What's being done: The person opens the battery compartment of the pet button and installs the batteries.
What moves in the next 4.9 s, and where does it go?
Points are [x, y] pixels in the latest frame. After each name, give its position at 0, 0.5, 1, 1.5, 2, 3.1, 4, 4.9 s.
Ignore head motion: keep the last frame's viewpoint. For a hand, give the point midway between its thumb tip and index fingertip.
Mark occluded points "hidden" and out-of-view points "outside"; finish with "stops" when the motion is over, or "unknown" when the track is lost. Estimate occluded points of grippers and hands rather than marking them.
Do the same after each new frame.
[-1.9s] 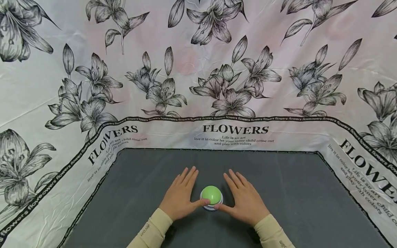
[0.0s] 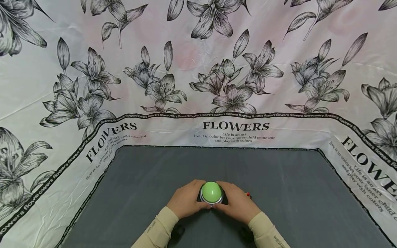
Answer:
left hand: [212, 194] [210, 187] [210, 184] [211, 189] [211, 196] [213, 196] [214, 191] [214, 191]
right hand: [216, 193] [217, 187] [217, 183] [216, 189] [217, 195] [212, 195] [213, 197] [214, 199]

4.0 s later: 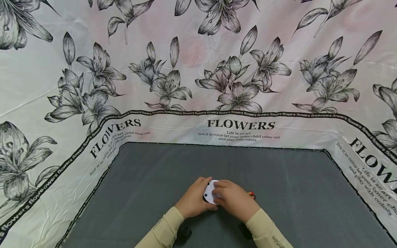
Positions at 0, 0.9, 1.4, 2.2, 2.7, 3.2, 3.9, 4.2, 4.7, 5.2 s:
white battery cover: [214, 195] [213, 194] [213, 195] [212, 195] [212, 196] [212, 195] [213, 193] [218, 192] [251, 191] [268, 199]
right hand: [217, 196] [218, 198] [216, 197] [219, 199] [218, 200] [220, 199] [221, 198] [225, 195] [255, 194] [270, 202]

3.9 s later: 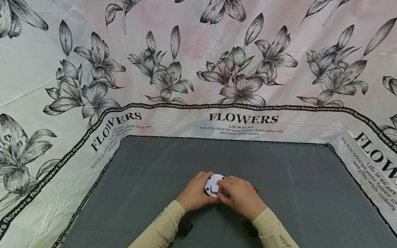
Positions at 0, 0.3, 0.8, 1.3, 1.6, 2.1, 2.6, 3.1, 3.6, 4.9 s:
white battery cover: [215, 188] [220, 187] [254, 187] [271, 195] [272, 196] [273, 197] hidden hidden hidden [273, 196]
orange and black battery: [255, 193] [255, 193] [255, 193] [255, 193] [255, 193] [255, 193] [255, 193] [251, 194] [246, 195] [217, 190]
right hand: [223, 192] [227, 190] [257, 189] [272, 196] [273, 199] [270, 196] [255, 191] [253, 193] [247, 193] [219, 190]

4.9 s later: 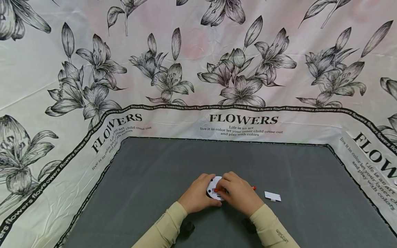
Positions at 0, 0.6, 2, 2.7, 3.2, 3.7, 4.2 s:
right hand: [220, 191] [225, 190] [227, 190] [225, 189] [238, 183] [250, 187] [251, 190]

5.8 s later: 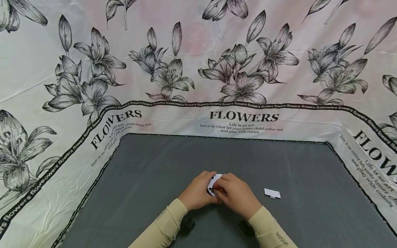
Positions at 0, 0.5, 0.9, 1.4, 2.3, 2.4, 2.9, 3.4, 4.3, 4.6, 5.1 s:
right hand: [218, 190] [219, 191] [216, 188] [216, 188] [218, 191] [218, 190] [221, 189] [222, 189] [265, 192] [275, 196] [272, 196]

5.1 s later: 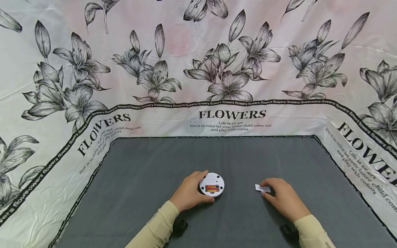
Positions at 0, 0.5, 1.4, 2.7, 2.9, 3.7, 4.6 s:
white battery cover: [263, 189] [256, 187] [211, 186] stops
right hand: [262, 191] [255, 187] [214, 190] [215, 191] [214, 191] [214, 189] [223, 184]

